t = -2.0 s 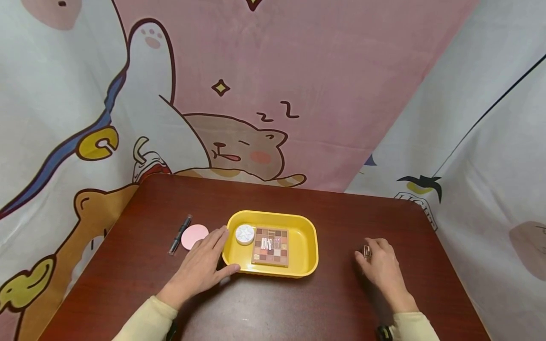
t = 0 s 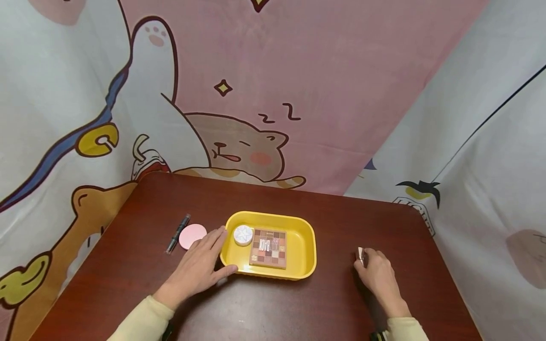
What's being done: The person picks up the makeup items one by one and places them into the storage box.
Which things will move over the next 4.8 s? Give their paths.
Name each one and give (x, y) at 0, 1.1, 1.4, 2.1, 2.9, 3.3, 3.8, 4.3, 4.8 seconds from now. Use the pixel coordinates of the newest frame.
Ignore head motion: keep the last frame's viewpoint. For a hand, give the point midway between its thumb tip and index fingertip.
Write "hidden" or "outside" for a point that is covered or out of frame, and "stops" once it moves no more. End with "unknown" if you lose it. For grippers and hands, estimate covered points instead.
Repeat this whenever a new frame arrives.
rose-gold lipstick tube: (362, 256) (359, 251) (358, 250) (354, 245) (344, 239) (338, 237) (332, 235) (327, 233) (323, 232)
right hand: (369, 259) (366, 254) (365, 252) (360, 248) (350, 241) (345, 238) (338, 238) (334, 236) (330, 234)

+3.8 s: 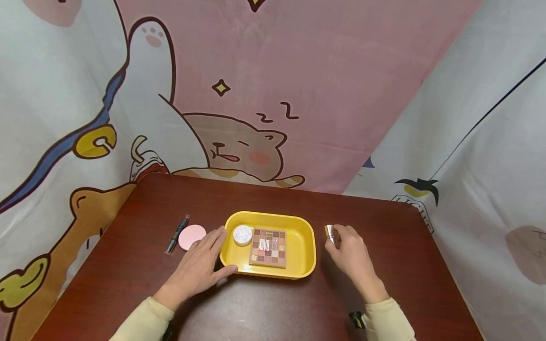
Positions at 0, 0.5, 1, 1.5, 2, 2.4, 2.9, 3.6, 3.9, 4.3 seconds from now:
rose-gold lipstick tube: (331, 234) (326, 232) (322, 230) (318, 229) (312, 228) (307, 228) (300, 229) (295, 231) (291, 232) (288, 236)
right hand: (338, 236) (334, 235) (329, 233) (324, 231) (319, 231) (313, 231) (306, 230) (300, 233) (298, 235) (295, 240)

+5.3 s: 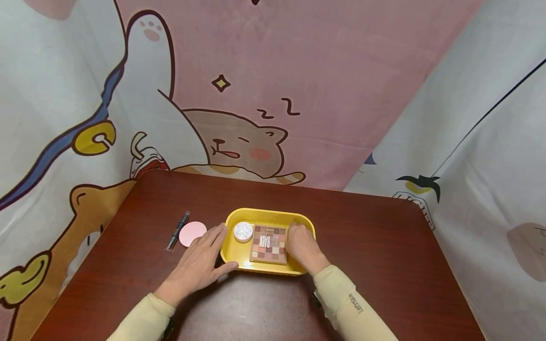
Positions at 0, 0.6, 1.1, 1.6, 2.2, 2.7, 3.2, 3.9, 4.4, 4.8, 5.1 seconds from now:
right hand: (298, 234) (296, 233) (298, 234) (301, 232) (307, 237) (307, 245) stops

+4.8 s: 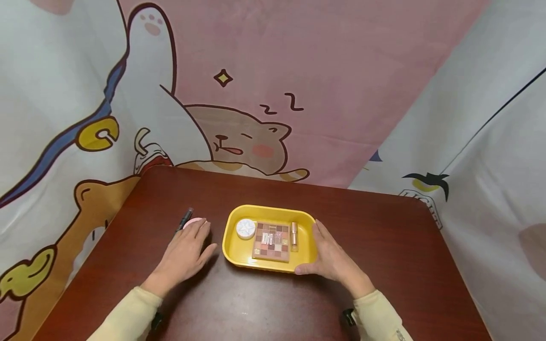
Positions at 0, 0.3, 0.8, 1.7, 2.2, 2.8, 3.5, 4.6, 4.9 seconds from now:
round pink powder puff: (195, 229) (195, 229) (195, 229) (198, 231) (198, 230) (199, 229) (200, 229) (207, 224) (211, 224)
left hand: (218, 236) (212, 236) (209, 233) (210, 232) (209, 234) (208, 232) (210, 231) (218, 225) (221, 224)

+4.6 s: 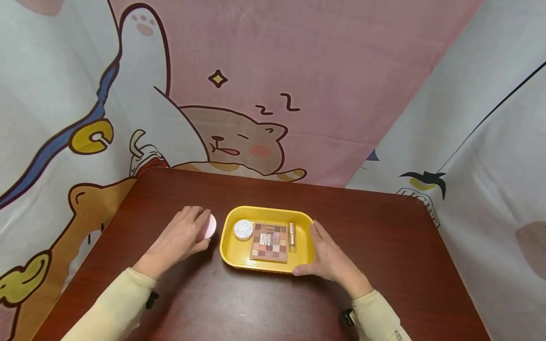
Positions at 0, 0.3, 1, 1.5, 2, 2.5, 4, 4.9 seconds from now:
round pink powder puff: (204, 226) (207, 226) (218, 228) (229, 232) (235, 236) (238, 241) (242, 248) (242, 249)
left hand: (215, 226) (218, 225) (229, 229) (240, 234) (244, 237) (247, 242) (252, 253) (250, 261)

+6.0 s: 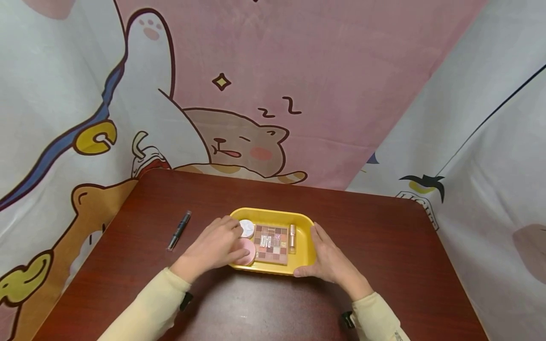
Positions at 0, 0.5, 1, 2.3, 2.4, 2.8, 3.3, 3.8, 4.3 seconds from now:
left hand: (248, 248) (242, 241) (233, 238) (194, 223) (192, 224) (190, 226) stops

